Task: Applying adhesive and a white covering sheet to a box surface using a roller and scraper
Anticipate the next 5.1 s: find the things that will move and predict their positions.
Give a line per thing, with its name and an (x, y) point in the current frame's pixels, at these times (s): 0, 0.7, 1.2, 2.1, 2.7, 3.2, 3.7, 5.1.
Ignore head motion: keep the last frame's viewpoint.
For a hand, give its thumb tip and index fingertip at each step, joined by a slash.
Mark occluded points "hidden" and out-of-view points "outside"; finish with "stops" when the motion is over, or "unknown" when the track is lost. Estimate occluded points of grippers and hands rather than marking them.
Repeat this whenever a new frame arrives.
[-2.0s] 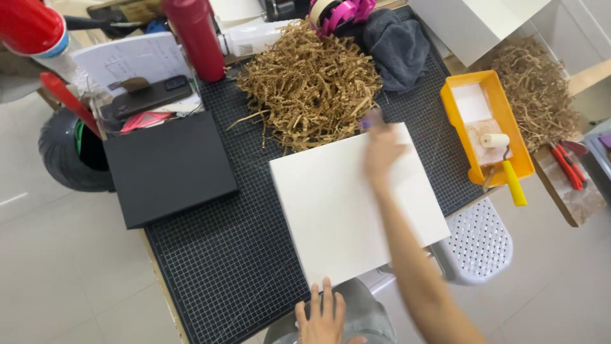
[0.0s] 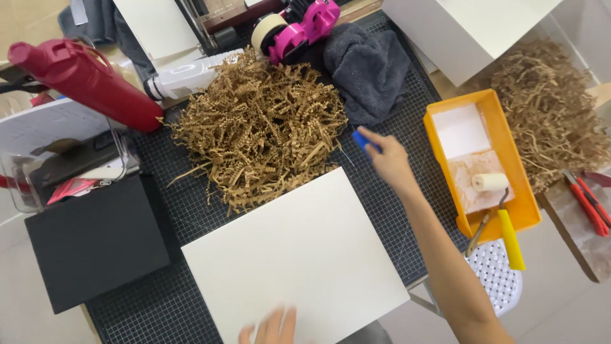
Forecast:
blue scraper with black felt edge: (365, 141) (380, 153) (380, 153) (380, 153) (374, 189) (379, 136) (393, 174) (363, 236)
dark gray cloth: (367, 72) (367, 72) (363, 78) (352, 107) (353, 117) (353, 117) (363, 120) (354, 192)
left hand: (309, 331)/(291, 308) (356, 232)/(330, 200) (354, 231)/(329, 200) (356, 228)/(331, 197) (389, 206)/(362, 173) (403, 232)/(387, 242) (354, 144)/(343, 102) (363, 294)/(336, 259)
right hand: (367, 146)/(360, 127) (363, 123)/(374, 104) (373, 133)/(368, 125) (351, 170)/(337, 166) (378, 200)/(370, 184) (369, 132)/(384, 119) (381, 170)/(396, 164) (362, 221)/(347, 206)

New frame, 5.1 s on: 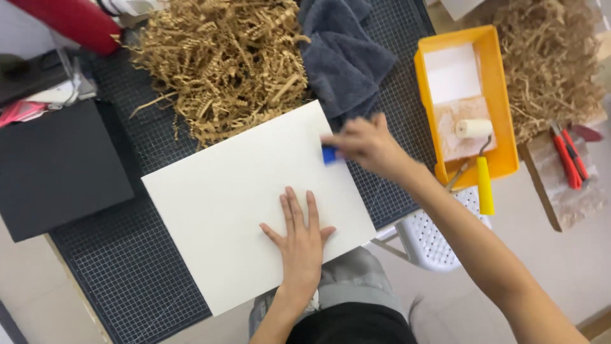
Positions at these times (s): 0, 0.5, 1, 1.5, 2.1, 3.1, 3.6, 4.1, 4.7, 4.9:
blue scraper with black felt edge: (331, 153) (389, 241) (385, 249) (381, 256) (156, 324) (296, 85) (347, 86) (349, 73) (364, 44) (362, 78)
dark gray cloth: (344, 55) (344, 55) (344, 55) (344, 55) (344, 55) (344, 55) (344, 55) (321, 41) (339, 59) (345, 59)
left hand: (335, 229)/(309, 193) (312, 237)/(301, 197) (227, 271)/(218, 228) (223, 269)/(213, 231) (203, 317)/(174, 283) (208, 276)/(169, 240) (109, 253)/(67, 229) (324, 82)/(323, 89) (335, 80)/(351, 45) (334, 72)/(350, 46)
right hand: (339, 154)/(323, 137) (383, 239)/(388, 215) (210, 333)/(199, 324) (397, 240)/(409, 234) (204, 298)/(168, 308) (314, 83)/(300, 72) (346, 88)/(352, 68) (345, 75)/(360, 48) (373, 70)/(371, 50) (370, 95)/(366, 78)

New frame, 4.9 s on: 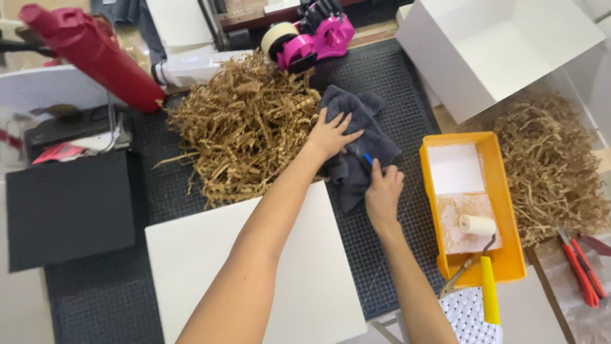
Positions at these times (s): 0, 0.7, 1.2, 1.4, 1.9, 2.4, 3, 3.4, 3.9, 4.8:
blue scraper with black felt edge: (370, 161) (407, 317) (383, 289) (381, 269) stops
dark gray cloth: (357, 141) (355, 152) (355, 152) (355, 152) (375, 235) outside outside outside outside (393, 332)
left hand: (346, 152)/(362, 132) (330, 200)/(335, 159) outside outside outside outside outside outside outside/(260, 342) (300, 283)/(311, 267)
right hand: (377, 179)/(374, 163) (402, 330)/(424, 301) (380, 295)/(396, 274) (377, 215)/(388, 203) (435, 267)/(439, 269) outside outside outside outside (393, 243)/(404, 241)

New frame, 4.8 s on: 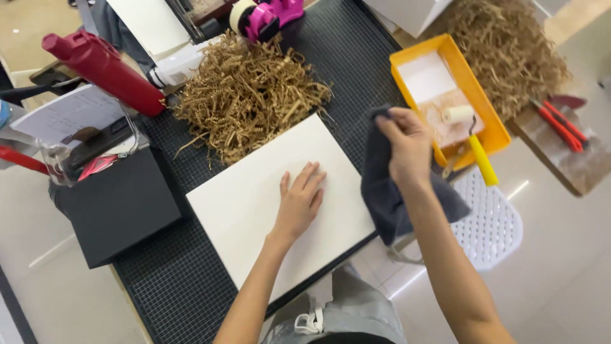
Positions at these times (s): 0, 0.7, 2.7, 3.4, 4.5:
dark gray cloth: (401, 186) (379, 175) outside (224, 106) (190, 121)
left hand: (321, 193)/(325, 177) (328, 144)/(318, 125) outside (303, 116)/(311, 117) (193, 174)/(196, 183)
right hand: (380, 121)/(388, 115) (325, 120)/(314, 115) unknown

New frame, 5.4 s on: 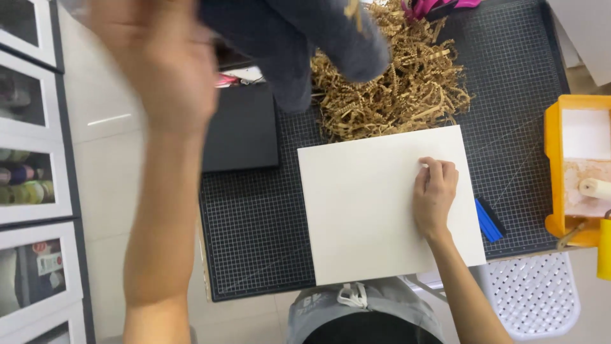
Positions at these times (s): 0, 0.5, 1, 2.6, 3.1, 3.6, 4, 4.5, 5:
blue scraper with black felt edge: (490, 221) (490, 221) (490, 221) (490, 221) (490, 221) (487, 216) (514, 248) (509, 243) (500, 227)
dark gray cloth: (296, 40) (115, 262) (245, 223) (436, 41) (545, 47) (517, 117) stops
left hand: outside (57, 223)/(63, 209) (286, 161)/(295, 155) unknown
right hand: (426, 171)/(420, 162) (422, 171)/(419, 162) (421, 170)/(418, 161) (392, 94)/(437, 33) (574, 28)/outside (480, 225)/(500, 204) (506, 246)/(502, 236) (500, 244)/(496, 229) (492, 228)/(493, 219)

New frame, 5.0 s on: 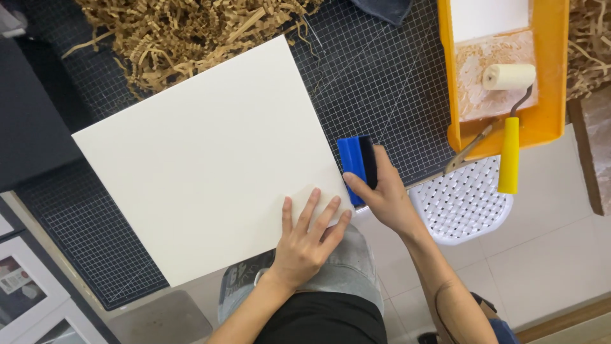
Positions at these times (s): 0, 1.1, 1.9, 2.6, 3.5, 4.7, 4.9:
blue scraper with black felt edge: (358, 169) outside (316, 19) outside outside outside outside
left hand: (339, 223)/(348, 214) (335, 224)/(342, 214) (402, 232)/(417, 202) (345, 131)/(314, 94) (126, 139)/(84, 130) (136, 140)/(100, 136) (126, 141)/(101, 142)
right hand: (346, 174)/(353, 159) (276, 12)/outside (378, 44)/(381, 33) (340, 27)/outside outside (134, 72)/(127, 68) (89, 100)/(85, 92)

